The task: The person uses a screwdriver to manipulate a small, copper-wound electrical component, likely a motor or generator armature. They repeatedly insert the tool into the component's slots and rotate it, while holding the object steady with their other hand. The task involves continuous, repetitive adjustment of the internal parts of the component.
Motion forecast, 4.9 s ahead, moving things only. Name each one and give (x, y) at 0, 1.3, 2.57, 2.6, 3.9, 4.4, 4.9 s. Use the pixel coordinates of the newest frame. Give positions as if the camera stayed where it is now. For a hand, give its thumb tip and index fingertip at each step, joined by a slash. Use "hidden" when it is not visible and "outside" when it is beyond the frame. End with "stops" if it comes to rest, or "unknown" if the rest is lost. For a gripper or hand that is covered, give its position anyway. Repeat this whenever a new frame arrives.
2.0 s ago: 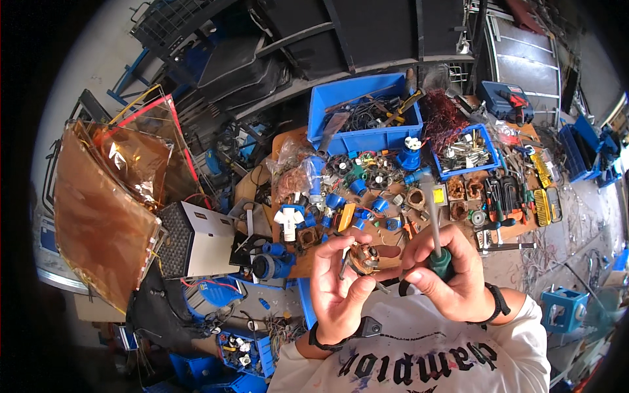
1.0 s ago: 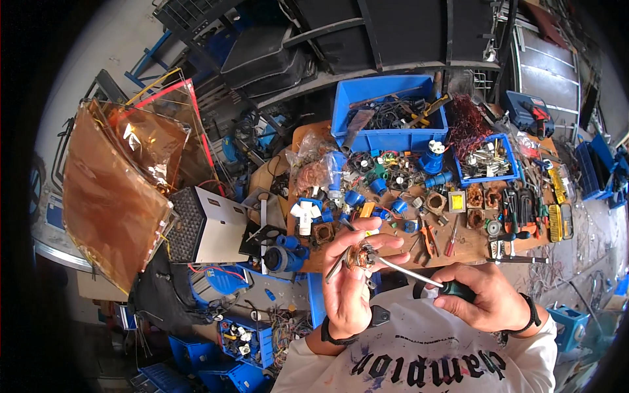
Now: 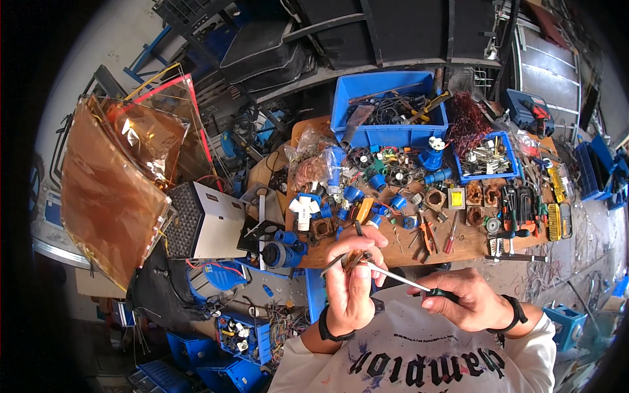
small copper-wound motor with metal legs: (357, 260) (353, 271) (358, 265) (358, 265) (378, 277) (379, 272) (380, 271)
green-handled flathead screwdriver: (418, 286) (430, 288) (432, 285) (432, 284) (451, 279) (453, 270) (454, 273)
left hand: (360, 267)/(367, 240) (337, 278)/(355, 250) (345, 278)/(358, 239) (346, 279)/(358, 238) (363, 283)/(380, 238) (354, 262)/(377, 225) (353, 257)/(383, 225)
right hand: (424, 305)/(413, 289) (440, 312)/(434, 290) (443, 305)/(438, 281) (443, 304)/(437, 280) (473, 293)/(465, 273) (471, 286)/(464, 263) (469, 289)/(462, 267)

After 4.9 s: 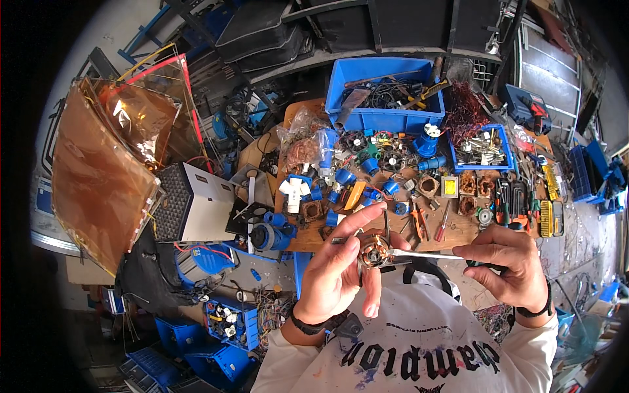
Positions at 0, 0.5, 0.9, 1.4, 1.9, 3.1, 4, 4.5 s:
small copper-wound motor with metal legs: (375, 252) (369, 251) (370, 257) (368, 264) (370, 264) (369, 263) (409, 275) (385, 254)
green-handled flathead screwdriver: (452, 257) (452, 254) (446, 262) (443, 268) (442, 267) (446, 281) (435, 291) (462, 270)
left hand: (348, 235)/(379, 203) (344, 227)/(385, 208) (345, 233)/(384, 213) (344, 232)/(387, 214) (358, 233)/(401, 227) (361, 230)/(406, 227) (401, 243)/(439, 249) (378, 217)/(419, 215)
right hand: (467, 275)/(461, 251) (467, 274)/(461, 249) (463, 279)/(455, 257) (461, 282)/(453, 264) (460, 280)/(450, 263) (466, 294)/(459, 279) (451, 304)/(444, 289) (480, 282)/(476, 268)

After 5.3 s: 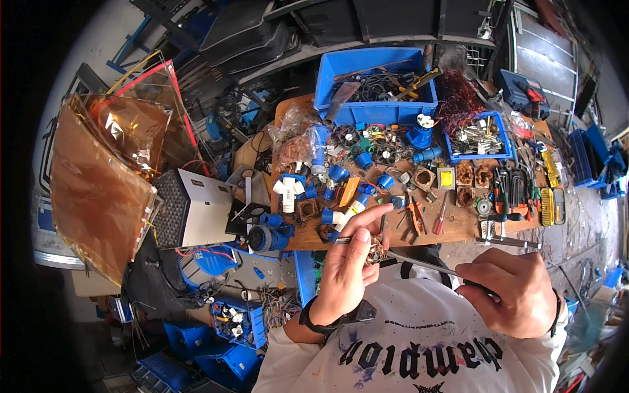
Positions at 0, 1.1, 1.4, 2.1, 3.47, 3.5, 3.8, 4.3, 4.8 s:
small copper-wound motor with metal legs: (375, 251) (374, 251) (369, 254) (377, 255) (378, 268) (378, 266) (369, 264) (372, 259) (371, 256)
green-handled flathead screwdriver: (449, 272) (445, 267) (442, 262) (449, 258) (447, 267) (447, 265) (456, 263) (450, 269) (447, 273)
left hand: (363, 229)/(387, 208) (362, 229)/(381, 207) (358, 231)/(383, 211) (368, 231)/(393, 215) (367, 243)/(401, 228) (366, 241)/(399, 225) (356, 238)/(393, 218) (354, 235)/(384, 211) (357, 235)/(378, 209)
right hand: (469, 291)/(468, 274) (463, 286)/(465, 271) (457, 276)/(454, 264) (464, 270)/(461, 259) (464, 277)/(458, 268) (464, 277)/(458, 266) (473, 279)/(472, 263) (467, 284)/(467, 269) (466, 294)/(465, 274)

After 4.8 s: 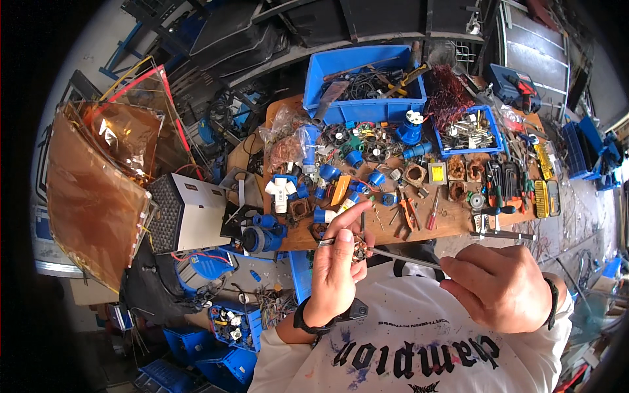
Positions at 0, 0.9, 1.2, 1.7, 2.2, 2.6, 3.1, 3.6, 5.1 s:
small copper-wound motor with metal legs: (358, 250) (358, 252) (358, 257) (360, 256) (358, 261) (358, 256) (362, 260) (358, 262) (364, 263)
green-handled flathead screwdriver: (435, 265) (431, 255) (431, 258) (434, 258) (431, 261) (433, 252) (434, 262) (444, 258) (435, 260)
left hand: (342, 228)/(364, 202) (344, 230)/(371, 210) (343, 235)/(371, 213) (346, 234)/(374, 212) (341, 239)/(373, 214) (341, 234)/(370, 208) (345, 242)/(376, 218) (338, 238)/(377, 214) (353, 243)/(380, 226)
right hand: (456, 286)/(455, 265) (447, 265)/(445, 255) (448, 258)/(439, 260) (450, 274)/(447, 258) (448, 265)/(440, 264) (450, 263)/(445, 248) (450, 263)/(440, 265) (461, 273)/(457, 255) (451, 269)/(447, 257)

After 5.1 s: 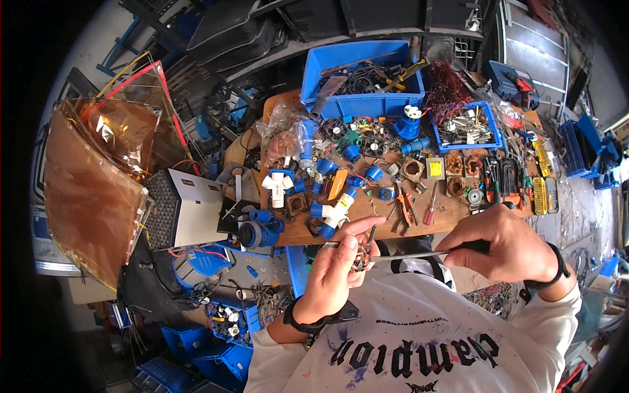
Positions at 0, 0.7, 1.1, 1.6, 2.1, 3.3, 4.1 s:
small copper-wound motor with metal legs: (361, 257) (356, 251) (352, 248) (352, 246) (358, 254) (357, 257) (360, 267)
green-handled flathead screwdriver: (433, 253) (428, 250) (425, 254) (424, 244) (432, 262) (426, 270) (430, 270)
left hand: (349, 237)/(377, 220) (345, 229)/(372, 214) (336, 228)/(363, 208) (336, 225)/(363, 204) (342, 234)/(370, 210) (340, 237)/(371, 212) (338, 245)/(373, 217)
right hand: (450, 263)/(445, 251) (445, 264)/(442, 250) (437, 258)/(430, 260) (437, 260)/(435, 242) (445, 255)/(433, 270) (441, 258)/(423, 281) (444, 281)/(434, 271)

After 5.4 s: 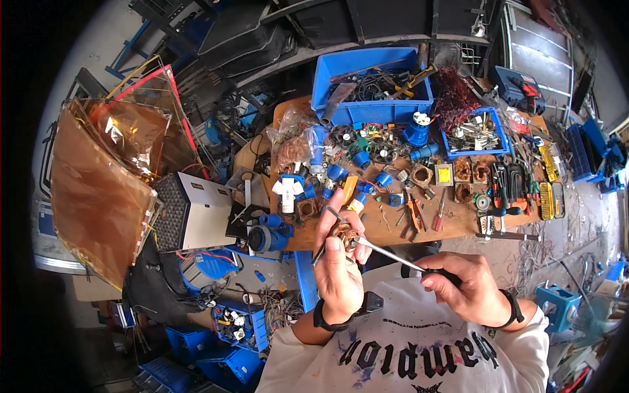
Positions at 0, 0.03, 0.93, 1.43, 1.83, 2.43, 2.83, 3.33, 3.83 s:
small copper-wound motor with metal legs: (345, 237) (344, 236) (342, 228) (333, 226) (328, 231) (322, 232) (319, 232) (320, 222) (327, 217)
green-handled flathead screwdriver: (413, 265) (412, 264) (412, 256) (395, 261) (388, 258) (380, 270) (384, 254) (380, 258) (386, 250)
left hand: (325, 239)/(334, 194) (325, 240)/(334, 194) (329, 229)/(346, 207) (319, 228)/(340, 209) (309, 232)/(332, 210) (305, 234)/(324, 210) (309, 237)/(320, 209) (312, 231)/(318, 203) (302, 219)/(321, 188)
right hand: (424, 286)/(421, 270) (423, 285)/(419, 270) (426, 275)/(421, 263) (405, 278)/(395, 268) (397, 275)/(392, 256) (400, 270)/(375, 282) (394, 275)/(393, 254) (398, 264)/(377, 270) (406, 244)/(385, 263)

